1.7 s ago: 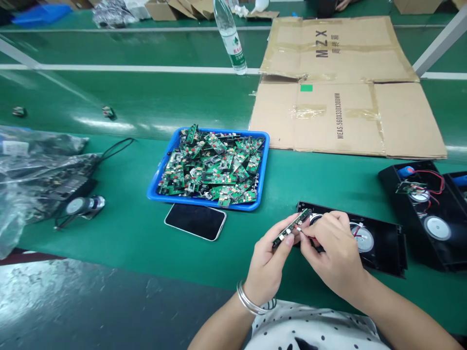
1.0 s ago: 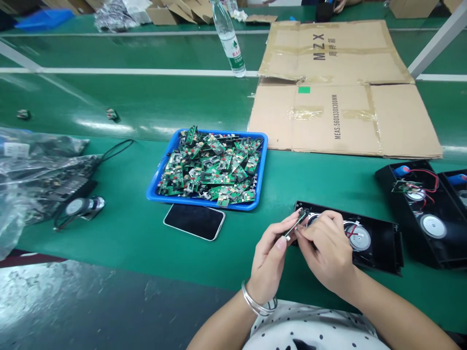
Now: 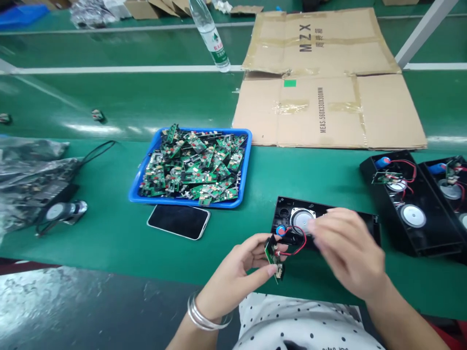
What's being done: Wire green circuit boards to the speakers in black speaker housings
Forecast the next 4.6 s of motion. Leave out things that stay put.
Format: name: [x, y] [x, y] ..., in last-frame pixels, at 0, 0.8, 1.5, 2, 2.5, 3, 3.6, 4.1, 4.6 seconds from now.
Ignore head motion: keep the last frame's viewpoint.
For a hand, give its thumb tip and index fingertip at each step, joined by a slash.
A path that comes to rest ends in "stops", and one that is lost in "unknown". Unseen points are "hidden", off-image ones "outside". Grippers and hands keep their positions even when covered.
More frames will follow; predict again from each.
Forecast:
green circuit board: [273, 257] [300, 239] [300, 226] [304, 224] [307, 223] [306, 228] [299, 224] [307, 222] [311, 221]
left hand: [279, 265]/[283, 241] [304, 245]/[300, 227] [302, 235]/[300, 209] [307, 236]/[307, 210] [304, 234]/[313, 212] [301, 235]/[315, 221] [302, 233]/[305, 211] [309, 230]/[307, 210] [312, 229]/[310, 210]
right hand: [319, 241]/[307, 236] [331, 224]/[322, 223] [317, 232]/[310, 235] [319, 234]/[314, 237] [318, 230]/[318, 237] [314, 234]/[313, 228] [342, 223]/[334, 220] [334, 236]/[332, 232] [330, 232]/[319, 232]

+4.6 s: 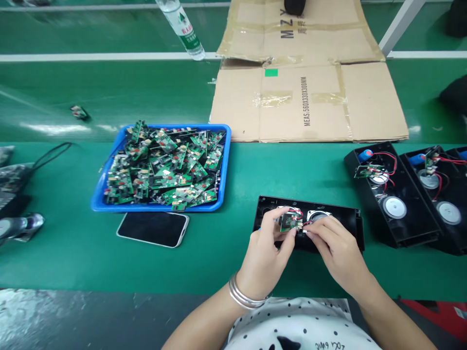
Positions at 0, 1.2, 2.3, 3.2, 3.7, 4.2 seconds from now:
green circuit board: [291, 223] [296, 227] [288, 225] [338, 240] outside outside
black speaker housing: [309, 226] [309, 226] [312, 228] [336, 243] [456, 209] outside
black speaker housing: [294, 5] [294, 5] [294, 5] [294, 5] [294, 5] [331, 16]
left hand: [293, 231]/[290, 211] [291, 235]/[304, 219] [284, 224]/[282, 219] unknown
right hand: [312, 232]/[301, 233] [307, 229]/[304, 228] [349, 218]/[345, 208] [367, 271]/[379, 230] unknown

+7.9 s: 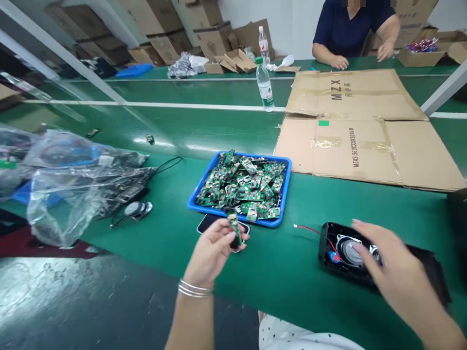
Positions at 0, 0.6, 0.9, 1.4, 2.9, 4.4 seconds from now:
green circuit board: [235, 230] [282, 258] [297, 268] [300, 257] [314, 268] [329, 266]
left hand: [238, 233]/[232, 227] [287, 269]/[287, 246] [307, 277]/[301, 268] [308, 269]/[304, 247] [322, 278]/[313, 251] [337, 275]/[328, 246]

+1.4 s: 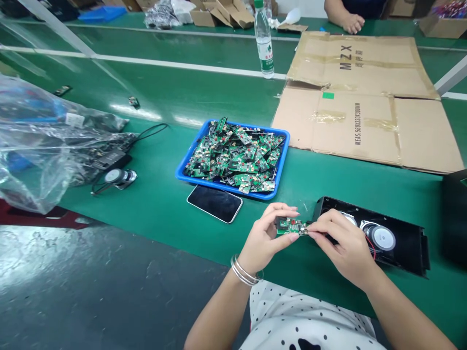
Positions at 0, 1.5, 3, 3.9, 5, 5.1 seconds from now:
green circuit board: [293, 227] [307, 237] [321, 236] [350, 229] stops
left hand: [301, 237]/[298, 218] [314, 246]/[307, 222] [329, 244]/[322, 218] [350, 235]/[344, 221] [345, 233]/[348, 218] [346, 233]/[349, 219]
right hand: [315, 231]/[308, 234] [321, 234]/[314, 236] [382, 250]/[362, 238] [365, 236]/[358, 238] [367, 232]/[359, 233] [364, 231]/[358, 233]

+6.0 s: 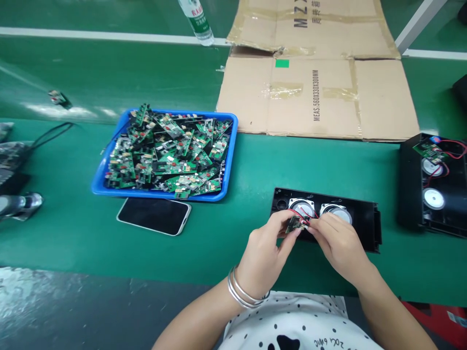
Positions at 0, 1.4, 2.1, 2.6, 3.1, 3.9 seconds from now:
green circuit board: [295, 225] [303, 224] [310, 219] [308, 219] [314, 224] [310, 220]
left hand: [296, 230]/[299, 216] [305, 230]/[303, 219] [315, 226]/[309, 211] [315, 223]/[311, 213] [308, 230]/[318, 221] [308, 225]/[317, 218]
right hand: [311, 228]/[309, 234] [336, 231]/[329, 232] [328, 230]/[323, 235] [325, 235]/[320, 234] [320, 234]/[320, 218] [316, 227]/[318, 219]

